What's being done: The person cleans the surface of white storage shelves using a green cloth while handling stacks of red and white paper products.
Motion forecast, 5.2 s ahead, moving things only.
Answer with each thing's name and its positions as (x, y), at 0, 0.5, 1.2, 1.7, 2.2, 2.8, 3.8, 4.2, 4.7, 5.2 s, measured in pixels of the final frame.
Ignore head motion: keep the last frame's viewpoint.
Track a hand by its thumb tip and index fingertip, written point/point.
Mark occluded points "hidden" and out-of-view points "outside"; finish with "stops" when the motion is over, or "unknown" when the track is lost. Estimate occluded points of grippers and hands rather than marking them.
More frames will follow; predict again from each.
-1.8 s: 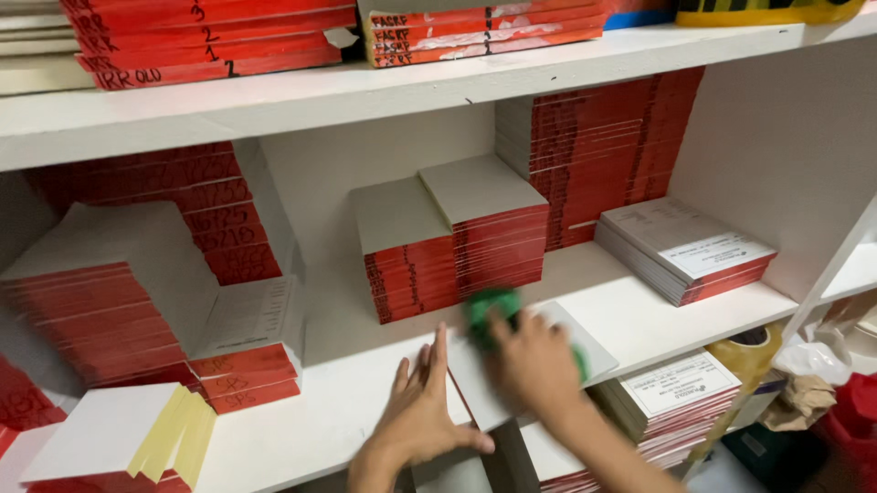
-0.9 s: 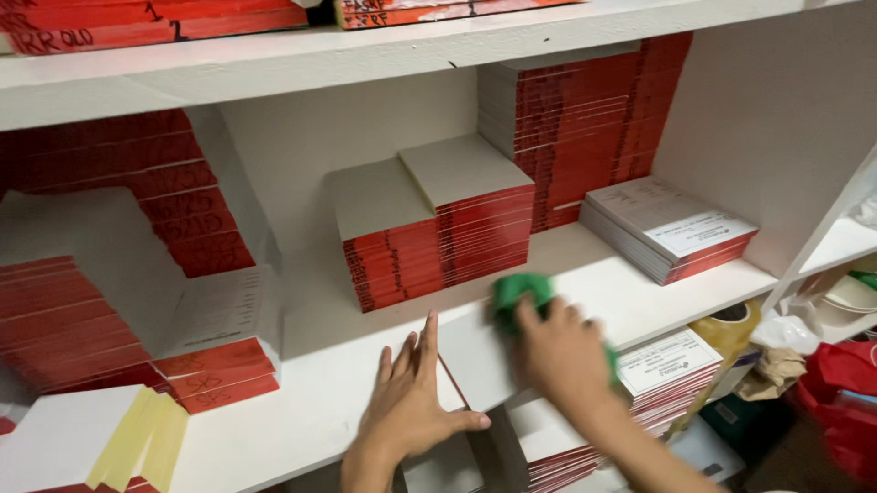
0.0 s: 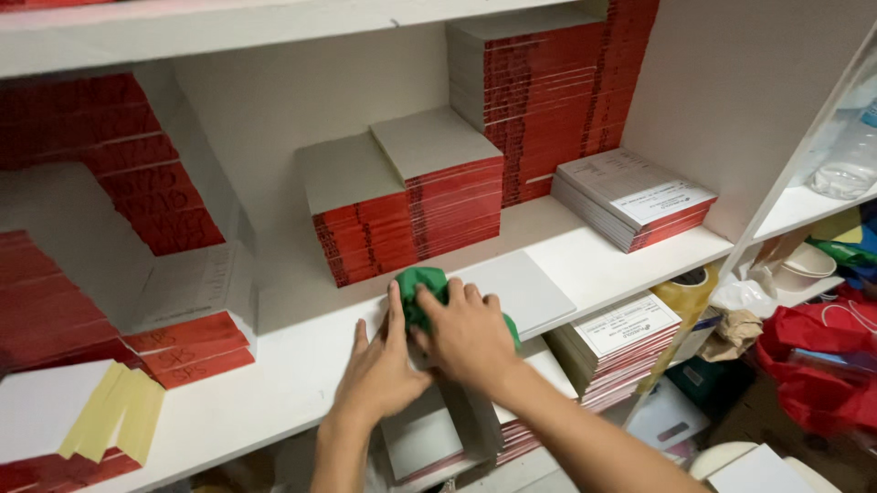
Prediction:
green cloth: (428, 294) (495, 298) (521, 273) (522, 244) (465, 264) (431, 276) (541, 236) (614, 232) (520, 240) (400, 303)
paper pad with red binding: (493, 304) (487, 306) (482, 304) (476, 306) (490, 301) (499, 296) (483, 304) (520, 290) (460, 321) (482, 305)
left hand: (435, 374)/(391, 281) (451, 369)/(408, 286) (450, 374)/(407, 296) (450, 367)/(396, 288) (451, 360)/(388, 282) (448, 363)/(384, 285) (442, 374)/(446, 335) (443, 313)/(454, 299) (382, 301)/(392, 304) (386, 336)/(401, 312)
right hand: (415, 331)/(421, 288) (500, 338)/(493, 298) (517, 306)/(515, 274) (518, 272)/(519, 241) (472, 291)/(467, 260) (435, 307)/(429, 269) (530, 251)/(552, 232) (608, 228)/(628, 218) (515, 265)/(529, 226) (393, 340)/(402, 295)

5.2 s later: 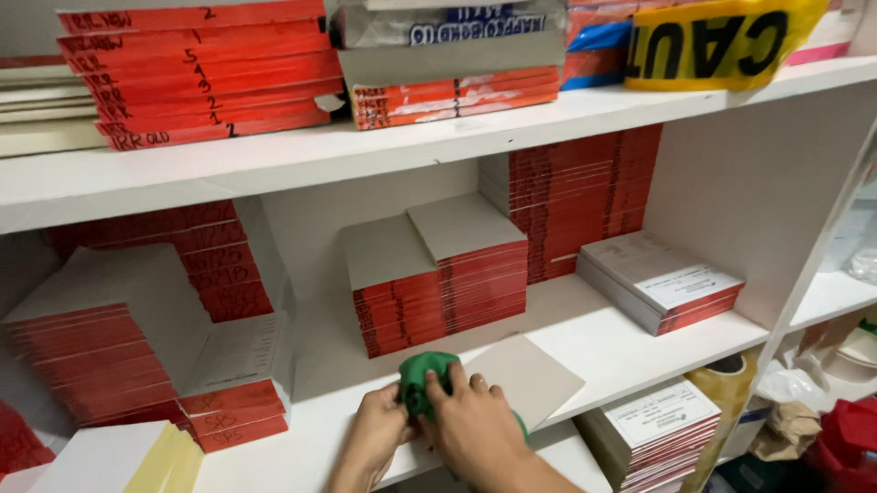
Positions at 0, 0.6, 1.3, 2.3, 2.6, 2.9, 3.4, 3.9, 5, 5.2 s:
green cloth: (430, 379) (429, 369) (487, 339) (482, 359) (514, 324) (512, 332) (536, 311) (439, 361) (579, 307) (573, 307)
paper pad with red binding: (510, 385) (512, 382) (493, 404) (501, 393) (492, 402) (487, 401) (496, 397) (516, 381) (474, 356) (389, 292)
left hand: (414, 412)/(430, 387) (419, 406)/(427, 399) (431, 399)/(430, 388) (431, 402)/(428, 392) (430, 401)/(427, 397) (431, 399)/(429, 395) (430, 401)/(428, 396) (425, 403)/(430, 397) (446, 389)/(440, 377) (362, 348)/(347, 333)
right hand: (422, 417)/(432, 372) (425, 399)/(437, 378) (480, 363)/(493, 345) (475, 403)/(482, 359) (506, 351)/(516, 331) (498, 364)/(509, 329) (523, 333)/(536, 310) (432, 392)/(443, 365) (574, 320)/(590, 302) (565, 328)/(581, 302)

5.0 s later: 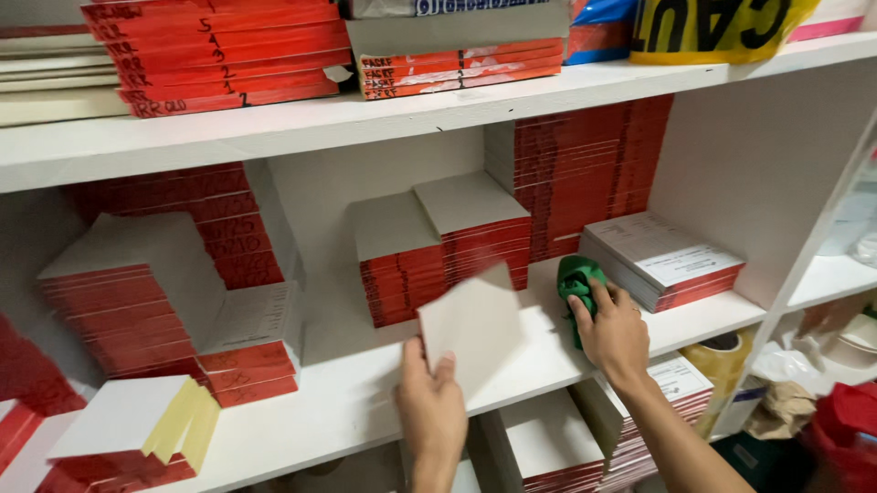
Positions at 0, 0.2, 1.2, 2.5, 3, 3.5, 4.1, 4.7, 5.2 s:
green cloth: (580, 286) (574, 287) (569, 290) (493, 470) outside outside (623, 408) (508, 314) (525, 299)
paper pad with red binding: (473, 329) (390, 266) (391, 223) stops
paper pad with red binding: (437, 459) (437, 459) (437, 459) (435, 471) (433, 467) outside (520, 379) (506, 368) (499, 367)
left hand: (446, 359)/(440, 349) (366, 317)/(351, 302) (414, 254)/(411, 245) outside outside outside (466, 355)/(468, 338) (495, 425)/(448, 336) (496, 438)/(435, 327)
right hand: (574, 299)/(591, 282) (564, 307)/(582, 282) (561, 313)/(577, 286) outside/(513, 465) outside outside (626, 447)/(642, 387) (505, 332)/(512, 300) (521, 324)/(519, 297)

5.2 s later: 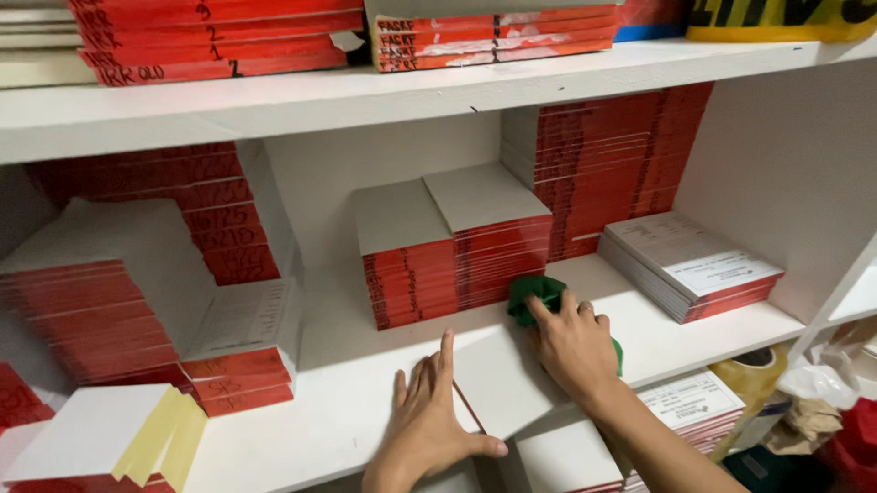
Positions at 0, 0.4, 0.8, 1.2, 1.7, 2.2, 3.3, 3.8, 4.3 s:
green cloth: (540, 301) (461, 337) (508, 333) (487, 321) (528, 341) (549, 305) (481, 342) (587, 295) (645, 264)
paper pad with red binding: (513, 377) (536, 362) (532, 371) (531, 373) (524, 373) (512, 379) (536, 363) (529, 366) (536, 372)
left hand: (509, 455)/(443, 330) (489, 435)/(437, 331) (501, 456)/(452, 337) (510, 458)/(448, 339) (508, 454)/(445, 335) (511, 455)/(440, 334) (507, 450)/(438, 331) (481, 419)/(496, 403) (461, 348)/(461, 372)
right hand: (535, 328)/(534, 298) (453, 373)/(443, 333) (497, 371)/(490, 338) (478, 355)/(476, 323) (528, 383)/(514, 347) (535, 336)/(540, 302) (467, 379)/(461, 347) (578, 314)/(587, 284) (630, 286)/(650, 243)

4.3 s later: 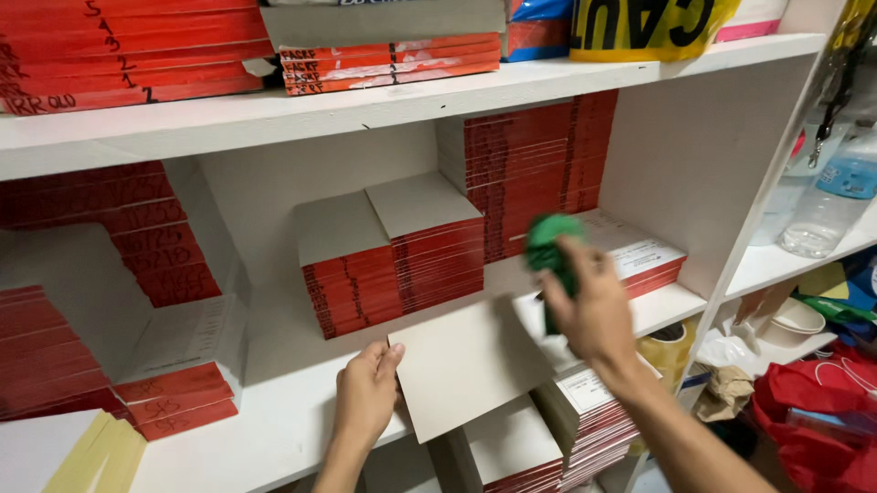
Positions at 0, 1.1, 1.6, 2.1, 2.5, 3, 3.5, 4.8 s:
green cloth: (554, 257) (412, 357) (428, 349) (505, 298) (452, 311) (418, 324) (400, 340) (526, 292)
paper pad with red binding: (469, 364) (471, 365) (469, 362) (448, 368) (446, 372) (460, 365) (470, 355) (377, 346)
left hand: (398, 348)/(400, 370) (382, 383)/(389, 385) (389, 377)/(392, 378) (388, 370)/(401, 372) (385, 371)/(399, 374) (386, 374)/(400, 378) (388, 376)/(396, 381) (349, 368)/(330, 334)
right hand: (542, 277)/(557, 239) (399, 394)/(400, 352) (417, 391)/(412, 346) (476, 316)/(491, 292) (444, 332)/(445, 313) (419, 355)/(410, 323) (396, 376)/(391, 337) (519, 312)/(525, 279)

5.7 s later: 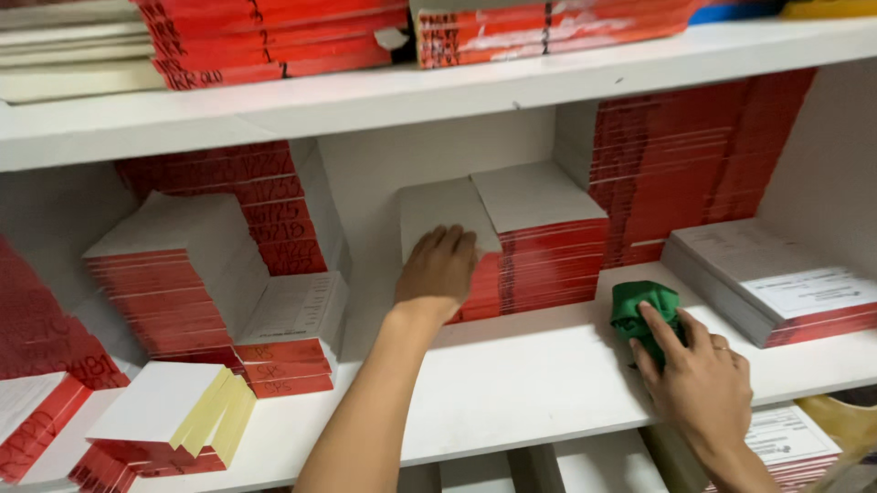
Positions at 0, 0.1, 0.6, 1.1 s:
left hand: (469, 252)/(468, 246) (472, 243)/(469, 239) (471, 234)/(469, 230) (528, 467)/(537, 450)

